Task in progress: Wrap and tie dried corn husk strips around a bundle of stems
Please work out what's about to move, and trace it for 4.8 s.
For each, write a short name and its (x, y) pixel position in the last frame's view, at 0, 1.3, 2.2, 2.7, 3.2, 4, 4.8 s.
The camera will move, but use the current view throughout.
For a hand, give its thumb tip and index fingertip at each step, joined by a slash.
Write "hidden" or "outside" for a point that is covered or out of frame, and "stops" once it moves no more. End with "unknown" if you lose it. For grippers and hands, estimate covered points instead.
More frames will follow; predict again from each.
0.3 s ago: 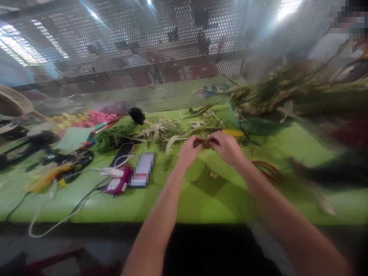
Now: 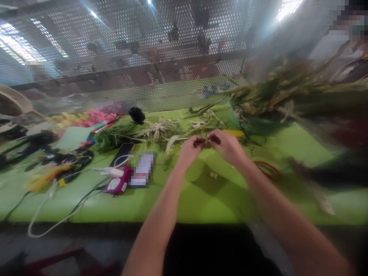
left hand: (190, 145)/(190, 143) (187, 142)/(188, 142) (188, 145)/(190, 146) (187, 145)/(192, 148) (192, 150)/(195, 155) (183, 141)/(186, 141) (192, 144)/(194, 148)
right hand: (197, 143)/(192, 142) (191, 141)/(194, 134) (190, 141)/(191, 139) (198, 134)/(196, 139) (193, 138)/(196, 138) (192, 143)/(193, 145) (193, 140)/(195, 141)

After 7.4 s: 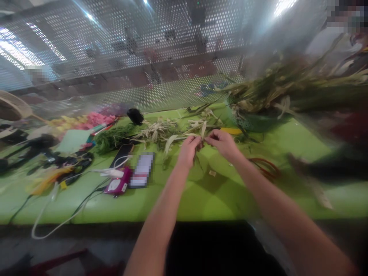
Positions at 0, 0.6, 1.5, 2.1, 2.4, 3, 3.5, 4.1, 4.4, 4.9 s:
left hand: (185, 137)/(185, 143) (187, 138)/(186, 137) (185, 137)/(183, 138) (186, 137)/(185, 140) (183, 135)/(180, 138) (185, 136)/(183, 141) (190, 139)/(185, 146) (187, 137)/(186, 138) (187, 137)/(189, 134) (181, 135)/(182, 141)
right hand: (188, 139)/(194, 143) (189, 144)/(191, 143) (191, 143)/(189, 144) (192, 146)/(191, 147) (188, 145)/(190, 142) (190, 141)/(189, 142) (190, 138)/(191, 138) (196, 133)/(196, 131) (187, 137)/(190, 140) (185, 143)/(187, 144)

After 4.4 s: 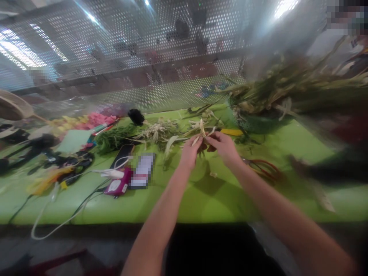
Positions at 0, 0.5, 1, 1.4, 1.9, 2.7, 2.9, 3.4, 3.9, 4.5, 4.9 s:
left hand: (188, 138)/(190, 135) (182, 136)/(183, 142) (183, 136)/(184, 137) (193, 143)/(190, 142) (193, 143)/(187, 141) (190, 139)/(188, 141) (192, 140)/(189, 141) (192, 143)/(192, 144) (190, 144)/(191, 141) (189, 144)/(190, 137) (187, 144)/(189, 136)
right hand: (188, 139)/(191, 141) (186, 144)/(188, 145) (188, 140)/(191, 142) (193, 138)/(196, 138) (191, 140)/(193, 139) (192, 139)/(192, 139) (192, 139)/(193, 139) (192, 139)/(194, 139) (191, 140)/(194, 142) (190, 142)/(191, 141) (188, 147)/(193, 147)

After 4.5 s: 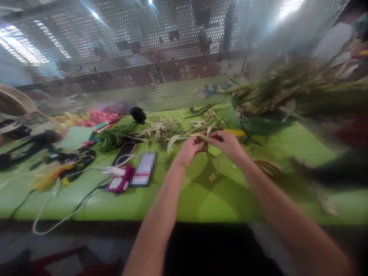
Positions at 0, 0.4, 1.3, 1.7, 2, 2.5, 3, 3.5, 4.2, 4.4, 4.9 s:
left hand: (191, 144)/(192, 137) (189, 144)/(191, 136) (191, 142)/(191, 143) (188, 138)/(189, 144) (188, 137)/(190, 142) (193, 138)/(191, 145) (196, 146)/(195, 147) (199, 152)/(200, 150) (192, 141)/(194, 141) (191, 141)/(193, 141) (190, 144)/(191, 147)

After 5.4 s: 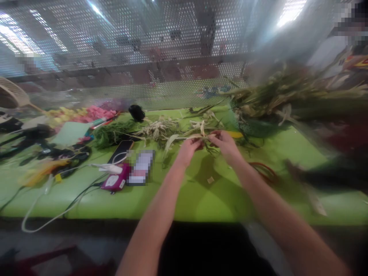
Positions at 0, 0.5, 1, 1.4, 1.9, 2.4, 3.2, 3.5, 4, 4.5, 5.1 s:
left hand: (189, 142)/(190, 140) (188, 140)/(188, 140) (188, 140)/(186, 140) (189, 139)/(187, 140) (190, 140)/(187, 140) (180, 135)/(182, 135) (186, 139)/(185, 140) (185, 139)/(183, 141) (183, 139)/(179, 141) (188, 139)/(185, 139) (193, 147)/(195, 144)
right hand: (192, 138)/(195, 137) (191, 143)/(194, 142) (189, 143)/(191, 142) (191, 140)/(193, 141) (190, 141)/(193, 142) (192, 139)/(195, 139) (192, 142)/(188, 140) (190, 145)/(186, 142) (190, 147)/(187, 146) (192, 141)/(191, 143) (197, 138)/(194, 139)

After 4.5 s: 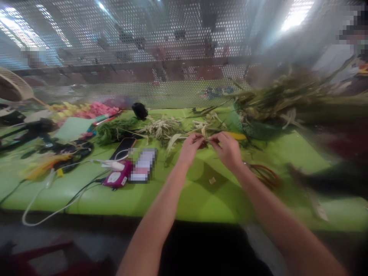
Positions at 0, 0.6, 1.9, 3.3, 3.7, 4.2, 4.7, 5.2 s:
small stem bundle with corn husk strips: (206, 140) (211, 142) (212, 144) (211, 142) (213, 143) (202, 155) (201, 157) (204, 154)
left hand: (191, 139)/(188, 139) (196, 147)/(198, 145) (199, 150)/(197, 148) (194, 143)/(194, 146) (196, 144)/(195, 147) (185, 156)/(185, 158) (187, 157)/(186, 157) (193, 158)/(194, 160)
right hand: (195, 141)/(194, 143) (200, 139)/(197, 139) (202, 135)/(205, 138) (201, 135)/(200, 139) (199, 138)/(203, 142) (222, 129)/(221, 132) (213, 138)/(212, 139) (188, 141)/(184, 138)

